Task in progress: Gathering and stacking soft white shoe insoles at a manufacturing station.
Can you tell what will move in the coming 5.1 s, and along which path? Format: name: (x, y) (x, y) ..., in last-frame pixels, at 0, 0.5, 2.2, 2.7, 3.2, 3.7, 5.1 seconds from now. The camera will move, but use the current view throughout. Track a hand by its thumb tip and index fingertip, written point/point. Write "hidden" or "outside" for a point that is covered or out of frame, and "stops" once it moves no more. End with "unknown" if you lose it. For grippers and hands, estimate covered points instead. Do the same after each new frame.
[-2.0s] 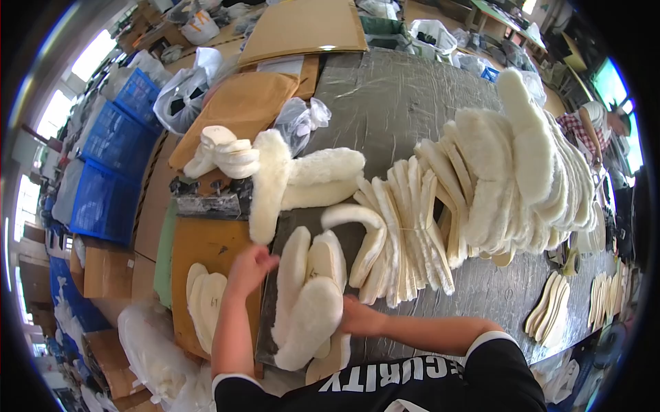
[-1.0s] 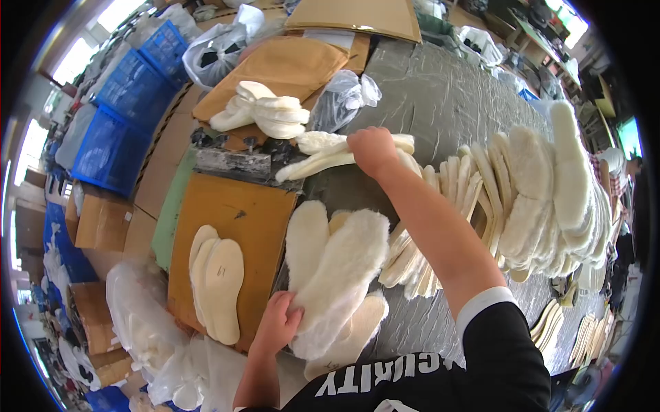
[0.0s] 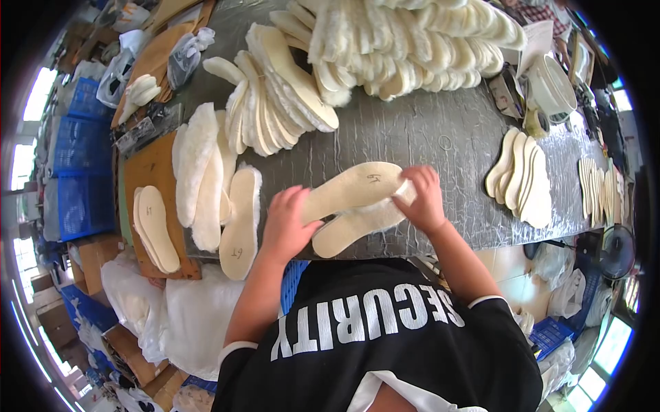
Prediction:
stack of white fleece insoles: (356, 206) (374, 202) (343, 214) (350, 240) (360, 250) (358, 238) (350, 237)
white fleece insole: (196, 165) (196, 165) (196, 165) (196, 165) (196, 165) (196, 165) (328, 218)
white fleece insole: (240, 222) (240, 222) (240, 222) (263, 220) (317, 191) (349, 233) hidden
left hand: (312, 217)/(303, 191) (349, 218)/(353, 190) (322, 227)/(326, 213) (256, 239)/(249, 228) (305, 196)/(308, 182) (337, 244)/(339, 233) (311, 220)/(319, 194)
right hand: (391, 202)/(391, 181) (371, 230)/(362, 220) (362, 240)/(352, 225) (362, 232)/(359, 231) (370, 249)/(365, 244) (359, 241)/(356, 235) (359, 247)/(337, 236)

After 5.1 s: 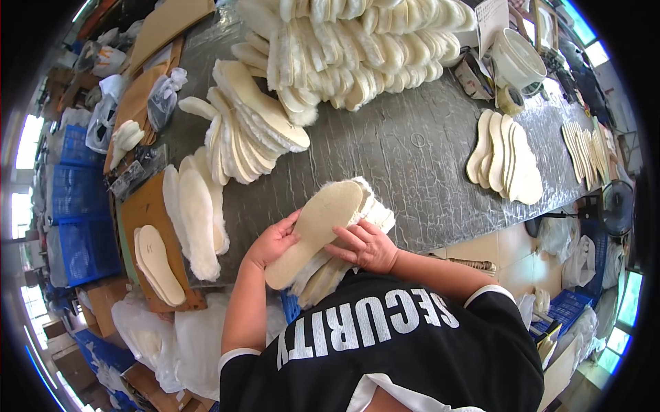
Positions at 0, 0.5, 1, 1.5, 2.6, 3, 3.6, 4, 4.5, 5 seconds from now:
stack of white fleece insoles: (338, 247) (329, 250) (339, 245) (331, 244) (328, 241) (321, 243) (319, 239) (320, 238) (314, 236) (309, 237)
white fleece insole: (198, 224) (198, 224) (198, 224) (198, 224) (298, 238) (285, 239) (279, 233) (283, 226) hidden hidden
white fleece insole: hidden hidden hidden hidden (200, 205) (205, 200) (205, 193) (208, 201) (208, 201) (207, 193)
white fleece insole: (173, 206) (173, 206) (173, 206) (173, 206) (173, 206) (173, 206) (173, 206) (183, 213) (279, 227) (277, 224)
left hand: (300, 237)/(304, 211) (317, 230)/(326, 217) (326, 236)/(330, 219) (286, 229)/(276, 214) (301, 225)/(300, 208) (209, 226)/(192, 215) (220, 215)/(209, 212) (196, 236)/(185, 225) (287, 233)/(297, 218) (220, 216)/(196, 200)
right hand: (349, 256)/(325, 248) (354, 244)/(332, 231) (356, 238)/(336, 229) (340, 236)/(325, 225) (336, 235)/(314, 225) (332, 234)/(318, 229) (330, 233)/(320, 230) (329, 233)/(310, 228) (326, 237)/(299, 231) (323, 230)/(295, 223)

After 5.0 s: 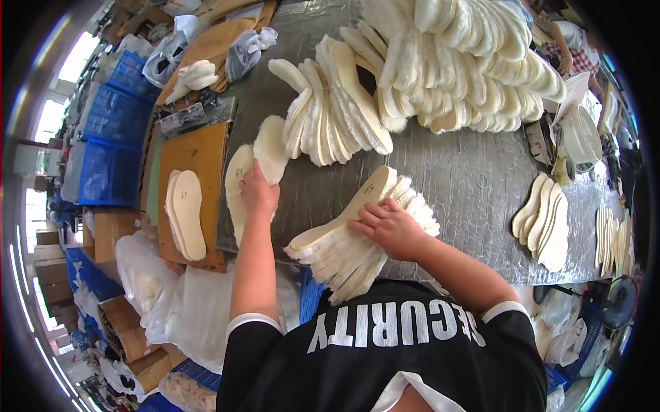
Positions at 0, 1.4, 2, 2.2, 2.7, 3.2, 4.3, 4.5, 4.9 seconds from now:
stack of white fleece insoles: (361, 237) (358, 237) (364, 242) (364, 239) (356, 234) (354, 234) (419, 236) (418, 230) (423, 228)
white fleece insole: (269, 160) (333, 216) hidden hidden hidden hidden hidden hidden hidden
white fleece insole: (238, 192) (238, 199) (336, 209) (341, 212) (333, 207) (333, 206) hidden hidden hidden
cream insole with size marking: (189, 214) (189, 214) (189, 214) (189, 214) (189, 214) (234, 180) (417, 210) hidden hidden
left hand: (270, 187)/(252, 162) (264, 211)/(246, 203) (327, 227)/(325, 202) (335, 229)/(344, 214) (237, 207)/(229, 203) (216, 204)/(214, 196) (405, 218)/(412, 210) (401, 202)/(403, 202) (462, 179)/(463, 177)
right hand: (376, 235)/(352, 220) (372, 233)/(342, 219) (373, 249)/(346, 233) (373, 247)/(345, 233) (375, 238)/(349, 218) (375, 242)/(349, 220) (417, 242)/(417, 206) (413, 237)/(413, 201) (401, 237)/(399, 206)

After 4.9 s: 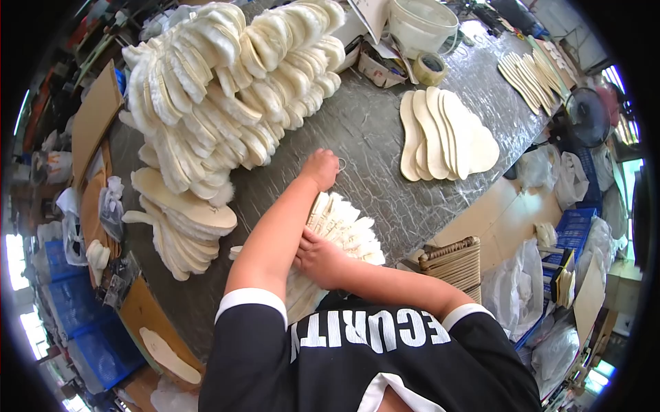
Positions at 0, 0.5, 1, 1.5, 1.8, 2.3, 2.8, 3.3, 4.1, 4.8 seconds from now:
stack of white fleece insoles: (322, 247) (309, 254) (314, 255) (314, 253) (316, 253) (316, 253) (310, 242) (313, 219) (322, 235) (337, 249)
thin rubber band: (336, 164) (196, 271) (283, 247) (272, 255) (264, 285) (301, 284) (315, 261) (324, 226) (301, 241) hidden
left hand: (335, 169)/(335, 166) (199, 273)/(190, 268) (292, 260)/(283, 231) (278, 271)/(280, 252) (273, 301)/(279, 301) (319, 319)/(317, 305) (346, 293)/(341, 276) (332, 237)/(322, 223) (314, 269)/(309, 267) (334, 216)/(319, 187)
right hand: (308, 269)/(288, 247) (316, 261)/(290, 235) (329, 261)/(292, 240) (329, 260)/(292, 242) (328, 259)/(294, 243) (328, 250)/(289, 233) (319, 244)/(279, 216) (332, 224)/(291, 192) (335, 250)/(296, 216) (340, 210)/(342, 195)

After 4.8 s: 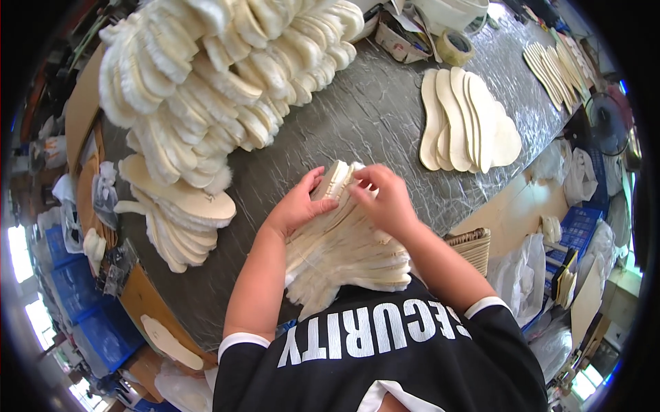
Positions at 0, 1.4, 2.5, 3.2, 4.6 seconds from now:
stack of white fleece insoles: (342, 242) (334, 245) (337, 233) (343, 234) (333, 232)
left hand: (339, 205)/(322, 169) (256, 247)/(266, 244) (328, 202)/(314, 161) (312, 211)/(318, 169) (326, 206)/(330, 178)
right hand: (347, 200)/(349, 182) (386, 182)/(382, 171) (356, 186)/(340, 150) (335, 190)/(333, 167) (352, 206)/(340, 192)

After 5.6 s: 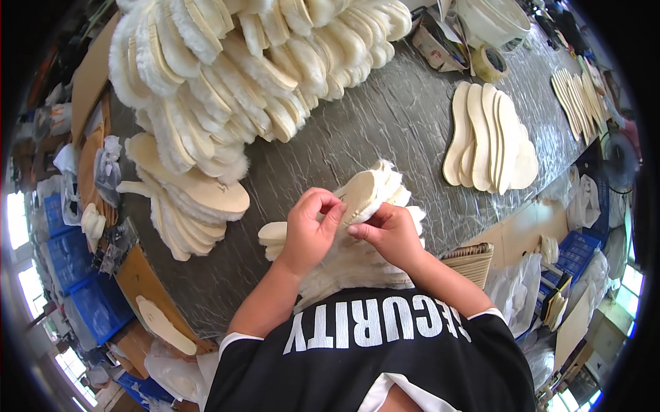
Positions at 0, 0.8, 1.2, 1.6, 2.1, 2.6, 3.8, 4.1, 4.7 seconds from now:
left hand: (343, 208)/(336, 203) (339, 222)/(339, 214) (323, 205)/(321, 197) (333, 213)/(333, 207) (339, 214)/(338, 206) (343, 218)/(340, 211) (351, 208)/(348, 201) (350, 204)/(346, 198) (351, 193)/(349, 192)
right hand: (348, 228)/(353, 222) (347, 217)/(354, 219) (348, 207)/(357, 213) (350, 215)/(358, 197) (355, 208)/(354, 197) (358, 208)/(356, 198) (364, 202)/(367, 174) (361, 202)/(363, 174) (362, 193)/(356, 177)

